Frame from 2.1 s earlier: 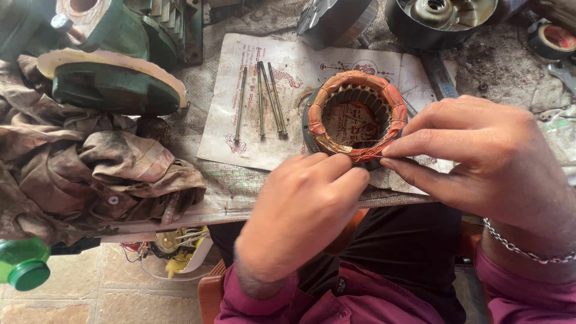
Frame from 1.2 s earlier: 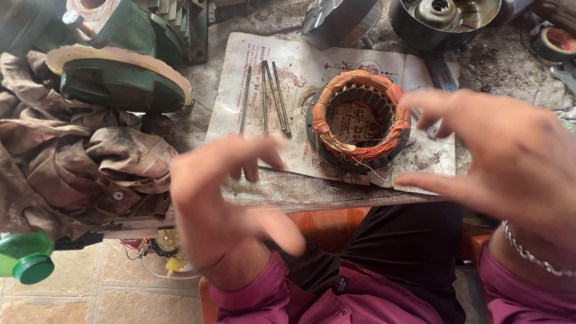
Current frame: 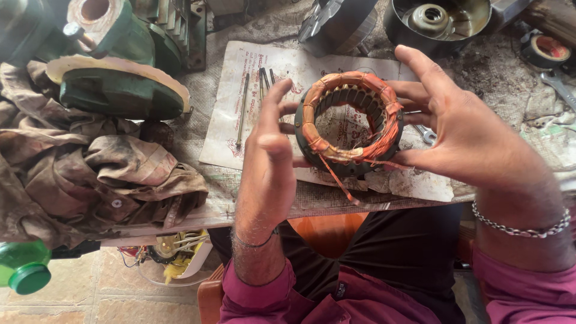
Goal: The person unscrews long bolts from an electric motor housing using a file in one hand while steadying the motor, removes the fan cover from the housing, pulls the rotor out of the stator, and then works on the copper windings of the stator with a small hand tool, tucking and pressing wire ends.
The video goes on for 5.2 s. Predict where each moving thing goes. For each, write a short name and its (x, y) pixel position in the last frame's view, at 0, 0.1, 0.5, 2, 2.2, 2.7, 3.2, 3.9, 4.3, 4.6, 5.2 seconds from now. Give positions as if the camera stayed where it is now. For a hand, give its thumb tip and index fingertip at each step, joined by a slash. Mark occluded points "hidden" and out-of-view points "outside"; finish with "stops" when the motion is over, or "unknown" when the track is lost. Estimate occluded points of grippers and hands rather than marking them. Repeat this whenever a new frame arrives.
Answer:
left hand: (268, 146)/(286, 83) (278, 141)/(289, 83) (303, 129)/(299, 98) (281, 131)/(287, 91) (286, 118)/(288, 97) (322, 160)/(337, 141) (331, 155)/(335, 144) (314, 160)/(319, 116) (313, 150)/(317, 136) (313, 149)/(316, 140) (312, 158)/(313, 149)
right hand: (387, 160)/(401, 47) (390, 159)/(397, 50) (399, 152)/(382, 94) (410, 124)/(417, 110) (420, 120)/(426, 106) (415, 120)/(417, 98) (388, 118)/(396, 103) (388, 117)/(396, 105) (396, 110)/(399, 105) (404, 116)/(413, 107) (415, 127)/(422, 118)

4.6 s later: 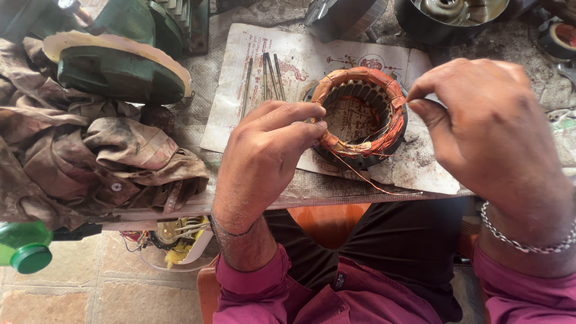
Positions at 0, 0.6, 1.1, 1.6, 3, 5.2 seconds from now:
left hand: (316, 138)/(320, 129) (315, 147)/(317, 138) (317, 144)/(309, 136) (301, 145)/(295, 124) (267, 140)/(250, 123) unknown
right hand: (411, 106)/(421, 97) (422, 118)/(430, 108) (416, 127)/(425, 112) (406, 138)/(418, 116) outside (556, 240)/(548, 229)

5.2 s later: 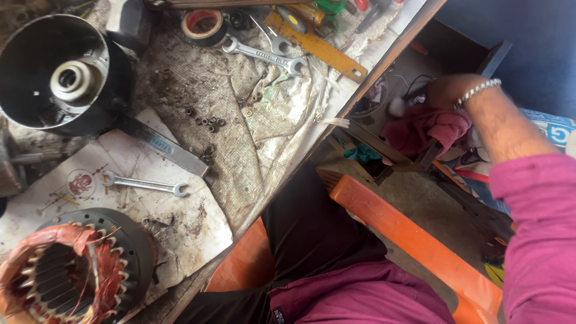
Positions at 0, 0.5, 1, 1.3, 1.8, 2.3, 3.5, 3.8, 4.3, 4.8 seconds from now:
motor stator with copper windings: (76, 274) (76, 274) (76, 274) (76, 274) (76, 274) (99, 251) (86, 248) (84, 249) (74, 257) (48, 277)
small flat metal blade: hidden hidden hidden hidden hidden (363, 101) (220, 194) (206, 199) (213, 191) (206, 198)
right hand: (418, 99)/(409, 92) (446, 55)/(451, 57) (432, 49)/(439, 47) (433, 61)/(442, 49) (443, 51)/(454, 35) (380, 124)/(365, 94) (218, 200)/(218, 186) (215, 205)/(212, 192) (221, 202)/(219, 186) (217, 206)/(213, 191)

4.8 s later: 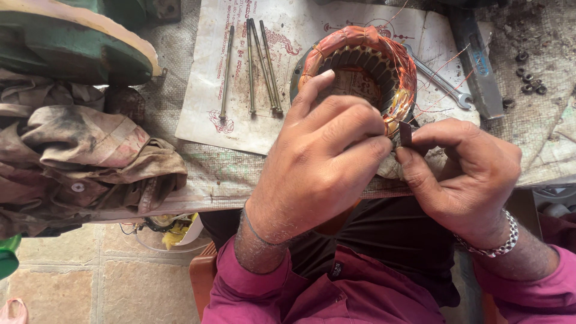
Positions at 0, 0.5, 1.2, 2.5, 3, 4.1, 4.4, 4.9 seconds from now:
small flat metal blade: (405, 135) (413, 133) (400, 141) (429, 147) (433, 149) (403, 179) (427, 154) (390, 147)
left hand: (376, 156)/(382, 147) (368, 148)/(383, 135) (365, 151)/(369, 128) (375, 137)/(369, 136) (379, 139)/(383, 127) (368, 162)/(370, 158) (353, 173)/(355, 169) (354, 182)/(356, 174)
right hand: (405, 148)/(421, 135) (406, 147)/(426, 135) (400, 150)/(416, 137) (429, 153)/(442, 145) (429, 156)/(445, 147) (409, 178)/(418, 172) (421, 154)/(436, 149) (404, 150)/(412, 141)

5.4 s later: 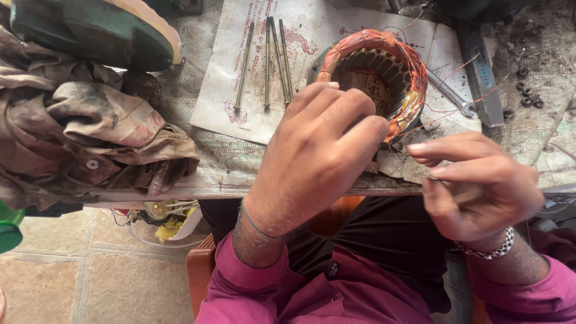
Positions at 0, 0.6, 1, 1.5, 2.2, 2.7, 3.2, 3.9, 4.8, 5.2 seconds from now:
small flat metal blade: (433, 176) (405, 169) (399, 173) (437, 194) (425, 226) (399, 142) (387, 148) stops
left hand: (379, 139)/(377, 132) (372, 151)/(385, 131) (377, 147)/(381, 137) (380, 146)/(395, 122) (377, 165)/(380, 159) (364, 173)/(360, 170) (377, 175)/(374, 178) (375, 177)/(384, 175) (371, 168)/(362, 176) (373, 170)/(368, 178)
right hand: (426, 168)/(441, 162) (409, 163)/(421, 162) (400, 170)/(410, 165) (437, 194)/(453, 186) (431, 207)/(439, 205) (408, 145)/(423, 138) (399, 151)/(401, 141) (410, 155)/(397, 145) (405, 153)/(398, 146) (414, 150)/(398, 146)

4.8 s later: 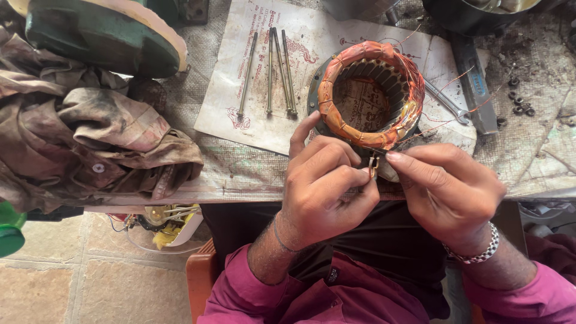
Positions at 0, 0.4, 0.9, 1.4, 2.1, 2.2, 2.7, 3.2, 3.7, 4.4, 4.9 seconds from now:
small flat metal blade: (381, 153) (383, 153) (381, 154) (383, 154) (381, 156) (378, 154) (378, 157) (374, 156) (377, 160) (387, 159) (394, 158)
left hand: (370, 173)/(362, 181) (372, 176)/(367, 183) (376, 177)/(366, 190) (377, 175)/(364, 192) (375, 177)/(364, 193) (375, 177)/(364, 193) (375, 178)/(366, 193) (372, 179)/(366, 192) (372, 180)/(363, 195) (368, 183)/(360, 188) (290, 116)/(280, 115)
right hand: (403, 159)/(397, 152) (412, 156)/(396, 152) (414, 159)/(396, 151) (415, 160)/(394, 154) (410, 158)/(393, 156) (410, 159)/(392, 155) (410, 161)/(391, 158) (409, 163)/(388, 157) (407, 163)/(388, 161) (406, 164)/(400, 167) (407, 172)/(403, 168)

